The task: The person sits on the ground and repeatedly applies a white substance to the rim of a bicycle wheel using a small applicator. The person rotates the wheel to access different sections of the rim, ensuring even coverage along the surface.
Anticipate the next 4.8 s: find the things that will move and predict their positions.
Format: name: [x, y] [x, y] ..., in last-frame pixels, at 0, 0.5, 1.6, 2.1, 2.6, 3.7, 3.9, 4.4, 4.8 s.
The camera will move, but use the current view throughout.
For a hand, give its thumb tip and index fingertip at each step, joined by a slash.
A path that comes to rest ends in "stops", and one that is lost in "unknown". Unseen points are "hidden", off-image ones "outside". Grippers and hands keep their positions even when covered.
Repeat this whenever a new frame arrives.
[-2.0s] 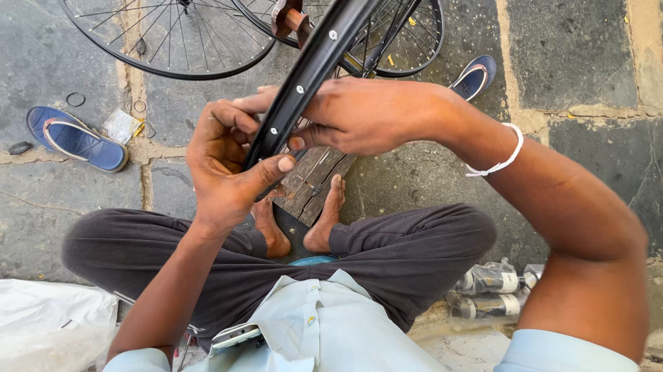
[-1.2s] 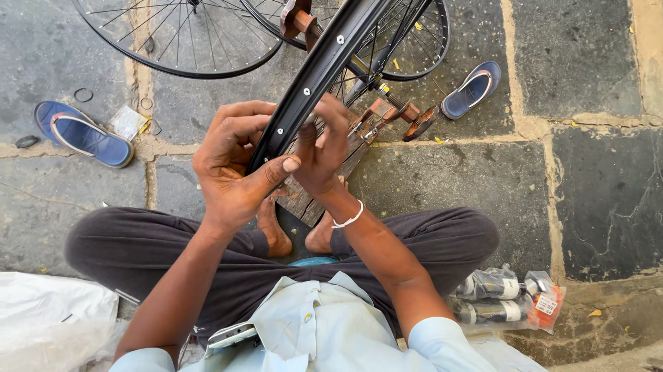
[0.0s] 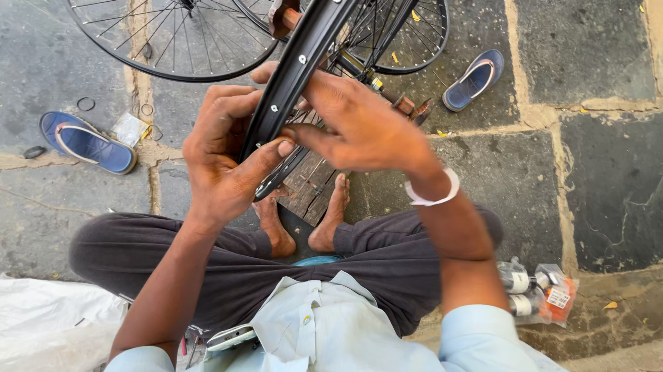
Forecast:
black spoked bicycle wheel: [308, 67] [308, 66] [325, 67] [321, 70] [317, 73] [315, 74] [317, 73] [314, 77] [309, 79]
small round metal spoke key: hidden hidden [312, 105] [315, 107] [306, 99] [297, 109] [299, 113] [304, 102] [295, 110]
left hand: [290, 145]/[271, 100] [289, 139]/[268, 88] [266, 107]/[272, 81] [282, 108]/[275, 103] [278, 90]/[269, 83] [257, 120]/[253, 112] [259, 123]/[256, 114] [262, 108]/[266, 106] [254, 106]/[263, 96]
right hand: [291, 137]/[274, 85] [274, 110]/[299, 87] [295, 122]/[326, 84] [307, 111]/[293, 90] [301, 116]/[314, 88] [283, 131]/[319, 85] [283, 123]/[315, 93] [313, 101]/[300, 96] [302, 117]/[307, 87]

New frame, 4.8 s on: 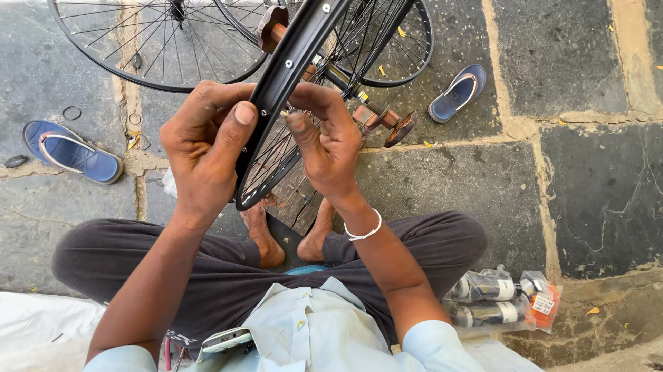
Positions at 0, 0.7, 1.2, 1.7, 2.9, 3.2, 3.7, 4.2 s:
black spoked bicycle wheel: [300, 83] [297, 82] [289, 94] [288, 118] [277, 135] [273, 130] [274, 132] [283, 111]
small round metal spoke key: [287, 113] [286, 118] [312, 151] [325, 167] [285, 175] [286, 174] [285, 177] [288, 169]
left hand: [248, 107]/[256, 98] [248, 110]/[257, 88] [254, 98]/[256, 102] [208, 134]/[222, 135] [244, 139]/[240, 129] [246, 179]/[240, 168] [263, 188]/[260, 184] [244, 183]/[236, 164]
right hand: [294, 119]/[298, 91] [284, 130]/[289, 94] [291, 104]/[279, 91] [328, 169]/[324, 172] [284, 185]/[286, 174] [283, 184]/[287, 173] [285, 187]/[287, 174] [286, 181]/[291, 168]

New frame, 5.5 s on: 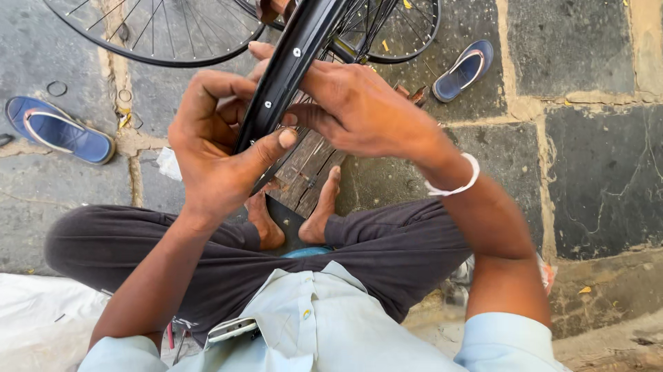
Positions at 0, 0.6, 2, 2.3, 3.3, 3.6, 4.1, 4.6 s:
black spoked bicycle wheel: [302, 67] [311, 70] [312, 69] [319, 67] [313, 65] [314, 65] [318, 78] [307, 67]
left hand: [292, 138]/[261, 96] [286, 128]/[253, 67] [293, 145]/[263, 106] [289, 150]/[253, 104] [295, 145]/[273, 100] [300, 140]/[278, 86] [291, 162]/[257, 84] [287, 148]/[262, 103]
right hand: [293, 115]/[265, 70] [309, 93]/[307, 69] [309, 130]/[269, 86] [271, 118]/[280, 88] [282, 104]/[272, 69] [292, 106]/[297, 84] [302, 140]/[318, 117] [280, 132]/[262, 91]

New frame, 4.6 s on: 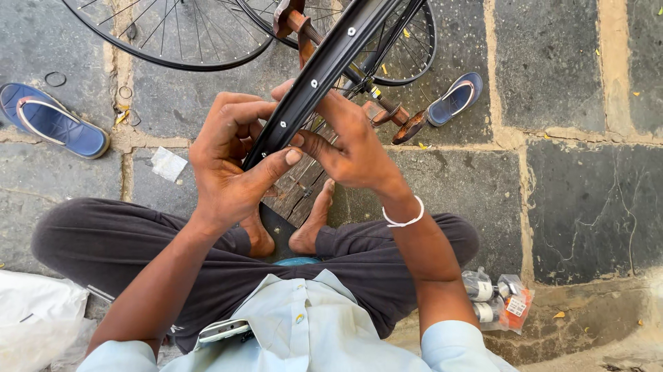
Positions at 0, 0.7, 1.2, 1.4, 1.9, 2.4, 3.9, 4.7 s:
black spoked bicycle wheel: [323, 77] [333, 84] [324, 74] [326, 77] [339, 84] [324, 74] [334, 80] [329, 82]
small round metal spoke key: hidden hidden hidden hidden [317, 135] [321, 97] [331, 105] hidden
left hand: [299, 152]/[278, 108] [302, 162]/[295, 101] [305, 145]/[270, 108] [307, 149]/[275, 98] [296, 174]/[271, 122] [312, 133]/[294, 65] [316, 148]/[305, 125] [314, 139]/[288, 83]
right hand: [291, 137]/[279, 97] [286, 153]/[305, 126] [301, 121]/[286, 62] [295, 109]/[313, 90] [310, 144]/[322, 126] [316, 119]/[348, 76] [335, 107]/[322, 92] [325, 103]/[322, 81]

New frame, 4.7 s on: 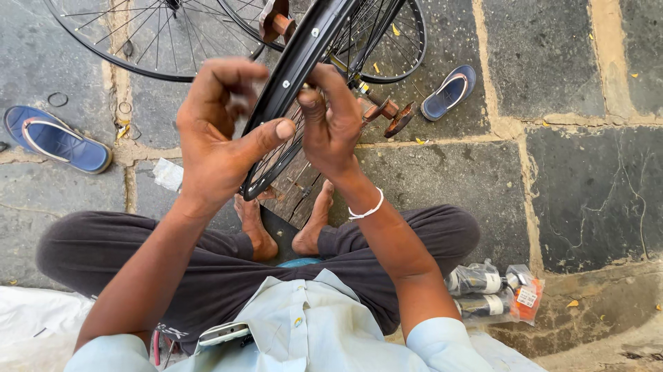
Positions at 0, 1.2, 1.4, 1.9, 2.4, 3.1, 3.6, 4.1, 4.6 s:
black spoked bicycle wheel: [306, 72] [281, 129] [273, 134] [273, 132] [276, 129] [277, 132] [276, 126] [295, 95] [304, 76]
small round metal spoke key: hidden [300, 174] [301, 175] [302, 175] [303, 175] [302, 175] [315, 159] hidden hidden
left hand: [293, 128]/[263, 74] [221, 171]/[228, 180] [237, 170]/[240, 175] [269, 181]/[259, 168] [262, 179]/[245, 167] [264, 179]/[254, 170] [264, 183]/[257, 169] [277, 158]/[254, 110] [288, 147]/[265, 99]
right hand: [304, 93]/[301, 73] [281, 170]/[305, 179] [283, 170]/[304, 183] [284, 169]/[304, 182] [286, 169]/[306, 185] [285, 168]/[305, 184] [306, 165]/[314, 163] [284, 145]/[268, 93] [298, 141]/[279, 95]

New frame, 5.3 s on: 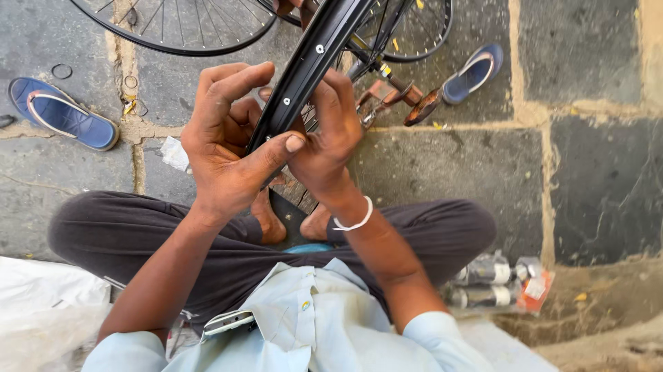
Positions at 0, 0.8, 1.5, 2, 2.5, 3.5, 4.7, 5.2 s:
black spoked bicycle wheel: [319, 62] [316, 69] [321, 83] [314, 72] [326, 67] [320, 70] [319, 88] [317, 78]
small round metal spoke key: hidden hidden [371, 57] hidden hidden hidden [360, 40] hidden
left hand: [298, 139]/[266, 72] [301, 140]/[279, 89] [294, 108]/[269, 46] [306, 132]/[279, 84] [304, 146]/[264, 77] [305, 146]/[286, 69] [305, 156]/[272, 59] [301, 138]/[272, 84]
right hand: [280, 96]/[294, 76] [295, 106]/[286, 72] [356, 81]/[367, 59] [302, 119]/[294, 56] [279, 112]/[313, 80] [286, 132]/[307, 97] [345, 68]/[354, 45] [309, 126]/[300, 67]

